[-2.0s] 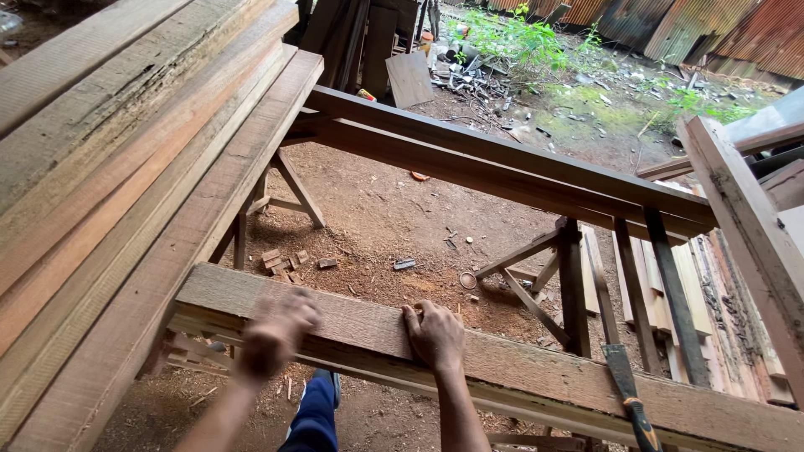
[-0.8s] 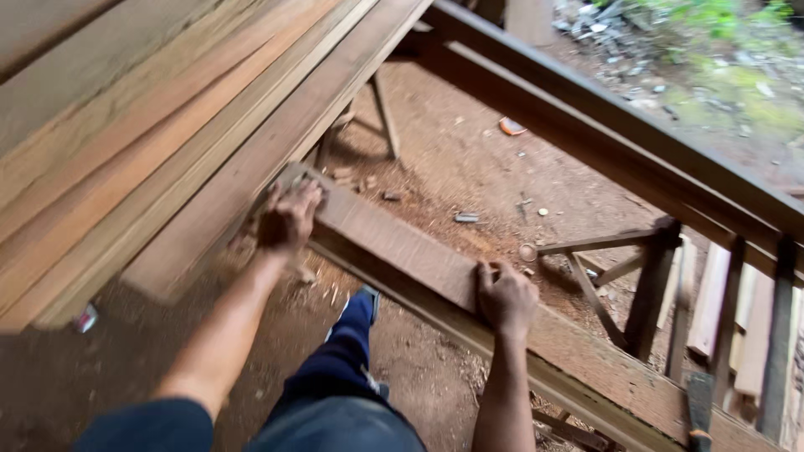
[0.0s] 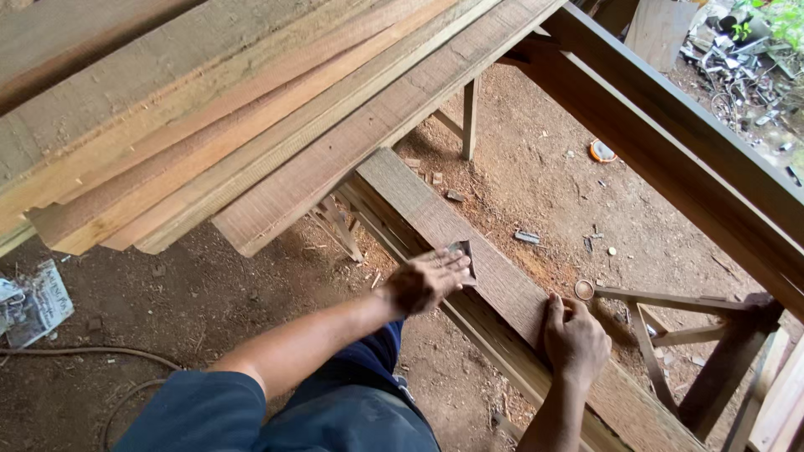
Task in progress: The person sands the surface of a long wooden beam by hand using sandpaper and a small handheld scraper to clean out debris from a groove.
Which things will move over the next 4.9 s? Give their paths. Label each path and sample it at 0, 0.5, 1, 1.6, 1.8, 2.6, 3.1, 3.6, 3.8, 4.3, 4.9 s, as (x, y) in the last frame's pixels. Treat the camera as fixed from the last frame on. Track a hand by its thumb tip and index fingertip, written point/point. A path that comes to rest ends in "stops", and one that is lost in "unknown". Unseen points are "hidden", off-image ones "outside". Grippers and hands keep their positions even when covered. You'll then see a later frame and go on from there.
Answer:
folded piece of brown sandpaper: (464, 261) (484, 258) (490, 278) (465, 255) (381, 158) (509, 300) (515, 296) (510, 251) (482, 197) (500, 249) (545, 303)
left hand: (450, 262)/(452, 265) (483, 266)/(483, 266) (464, 236)/(457, 241) (452, 259)/(452, 262) (396, 186)/(397, 193) (475, 240)/(472, 247) (494, 272)/(490, 282) (501, 248)/(501, 255) (489, 215)/(483, 208) (493, 240)/(488, 253) (543, 314)/(543, 314)
right hand: (559, 299)/(568, 307) (558, 293)/(568, 301) (557, 293)/(568, 302) (557, 288)/(569, 298) (556, 291)/(568, 302) (554, 293)/(564, 299) (558, 289)/(567, 297) (563, 287)/(566, 297) (566, 286)/(567, 294) (565, 289)/(566, 298) (602, 290)/(598, 278)

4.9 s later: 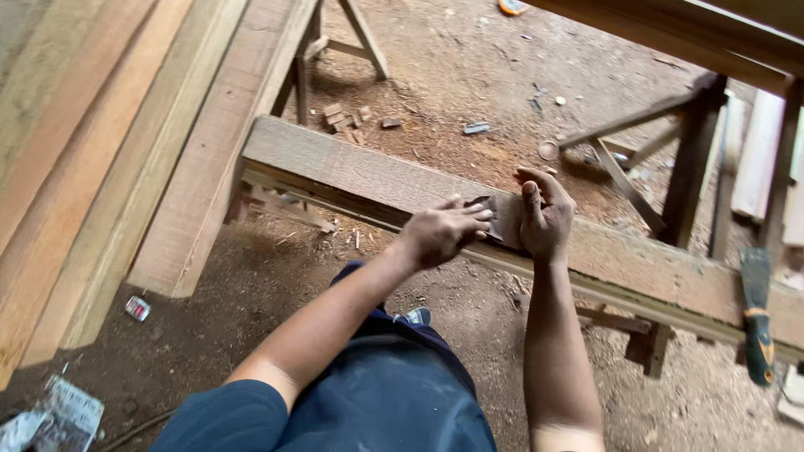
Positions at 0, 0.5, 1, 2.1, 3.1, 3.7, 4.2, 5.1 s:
folded piece of brown sandpaper: (487, 217) (458, 211) (381, 182) (387, 164) (496, 196) (590, 263) (635, 286) (650, 273)
left hand: (488, 229)/(491, 227) (434, 195)/(451, 186) (382, 138)/(377, 133) (353, 96)/(359, 109) (382, 195)/(400, 148) (407, 196)/(422, 158) (456, 188)/(467, 180) (455, 184)/(456, 163)
right hand: (528, 180)/(524, 167) (457, 228)/(465, 205) (381, 202)/(378, 190) (378, 190)/(378, 163) (492, 205)/(493, 195) (560, 254)/(564, 239) (564, 265)/(571, 248) (632, 276)/(629, 258)

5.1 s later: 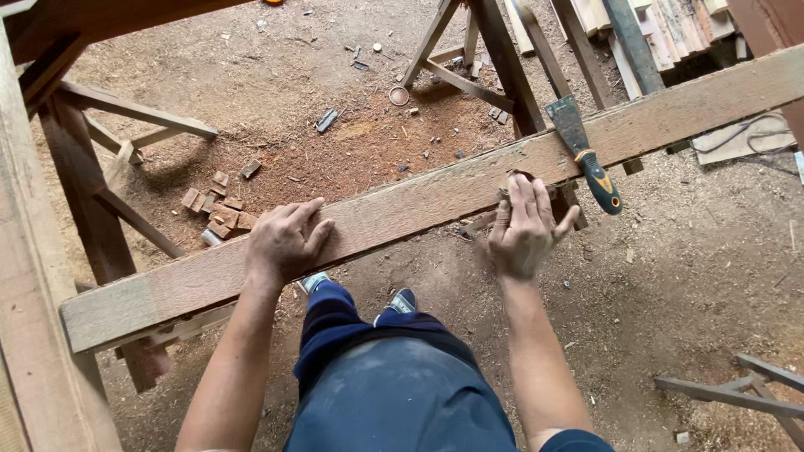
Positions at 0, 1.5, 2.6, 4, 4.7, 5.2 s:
folded piece of brown sandpaper: (518, 180) (363, 210) (484, 160) (410, 193) (502, 159) (424, 190)
left hand: (329, 221)/(319, 201) (325, 211)/(314, 196) (320, 214)/(308, 200) stops
right hand: (507, 193)/(497, 177) (353, 238)/(348, 228) (475, 165)/(475, 155) (403, 213)/(400, 201) (475, 178)/(488, 171) (450, 189)/(428, 194)

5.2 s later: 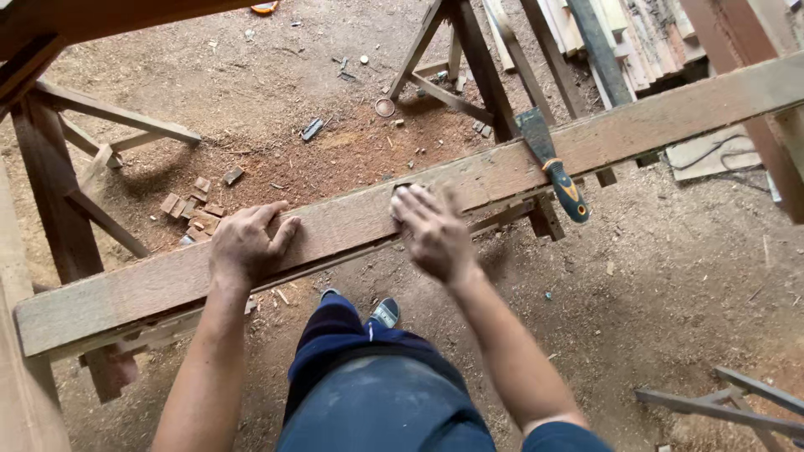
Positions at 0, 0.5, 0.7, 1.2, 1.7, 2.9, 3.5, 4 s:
folded piece of brown sandpaper: (402, 195) (461, 204) (483, 192) (464, 179) (394, 203) (310, 286) (281, 188) (275, 182)
scraper with green and orange handle: (550, 163) (550, 163) (550, 163) (550, 163) (550, 163) (550, 163) (518, 130) (532, 211)
left hand: (296, 218)/(283, 203) (409, 314)/(409, 280) (397, 278)/(384, 232) (298, 229)/(272, 193) (280, 209)/(269, 206) (320, 302)/(329, 269) (280, 188)/(278, 183) (279, 186)/(274, 182)
right hand: (427, 195)/(406, 199) (475, 218)/(464, 207) (489, 210)/(489, 186) (427, 215)/(426, 190) (370, 239)/(363, 219) (319, 295)/(320, 286) (523, 149)/(535, 122) (519, 204)/(549, 171)

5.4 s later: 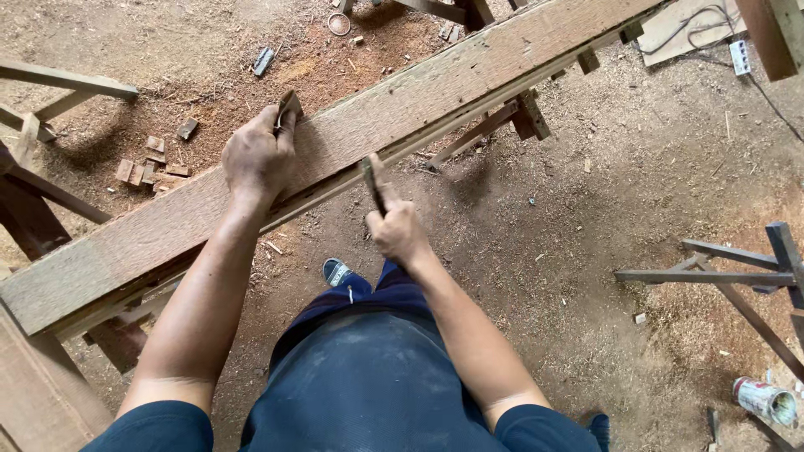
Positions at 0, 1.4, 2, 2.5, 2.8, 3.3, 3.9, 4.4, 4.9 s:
folded piece of brown sandpaper: (288, 108) (256, 91) (300, 205) (265, 191) (471, 129) (386, 106) (349, 121) (386, 122) (569, 75)
scraper with green and orange handle: (376, 192) (306, 248) (502, 67) (571, 24) (556, 16) (549, 27) (550, 22) (553, 19) (557, 14)
left hand: (285, 114)/(284, 128) (255, 102)/(272, 105) (298, 212)/(314, 191) (252, 200)/(255, 174) (459, 142)/(467, 111) (392, 121)/(397, 100) (350, 123)/(326, 99) (380, 140)/(383, 115) (549, 88)/(567, 61)
right hand: (374, 211)/(372, 151) (322, 252)/(307, 233) (504, 75)/(515, 47) (583, 23)/(573, 18) (570, 13)/(554, 11) (567, 24)/(551, 18) (562, 19)/(547, 12) (567, 16)/(551, 9) (570, 11)/(554, 6)

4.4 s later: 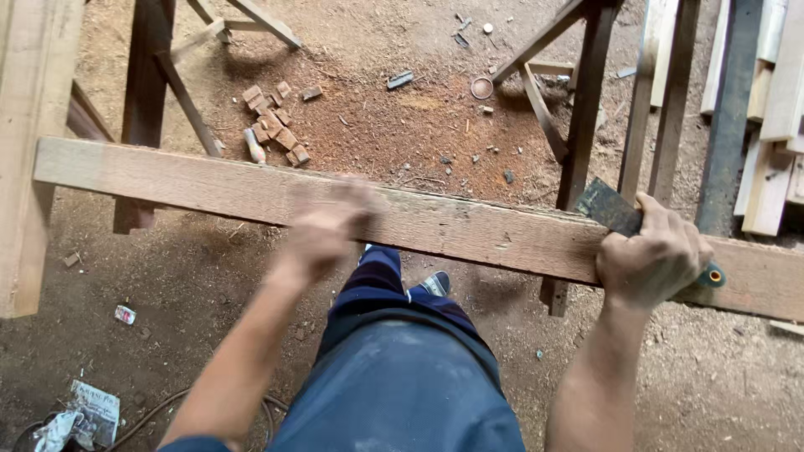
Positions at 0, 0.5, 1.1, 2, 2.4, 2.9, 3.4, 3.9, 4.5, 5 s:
folded piece of brown sandpaper: (364, 201) (586, 290) (480, 224) (372, 168) (374, 165) (370, 166) stops
scraper with green and orange handle: (624, 218) (633, 216) (625, 223) (498, 238) (497, 234) (494, 228) (492, 225) (486, 219) (486, 222) (484, 227)
left hand: (342, 214)/(369, 193) (554, 286)/(596, 274) (455, 225)/(472, 215) (360, 180)/(364, 166) (359, 175)/(365, 161) (355, 180)/(362, 165) stops
right hand: (651, 225)/(642, 204) (659, 223)/(648, 204) (641, 216)/(644, 202) (484, 239)/(469, 217) (473, 238)/(472, 211) (473, 232)/(474, 207) (468, 232)/(477, 209) (458, 223)/(468, 197) (462, 225)/(471, 201) (460, 228)/(471, 205)

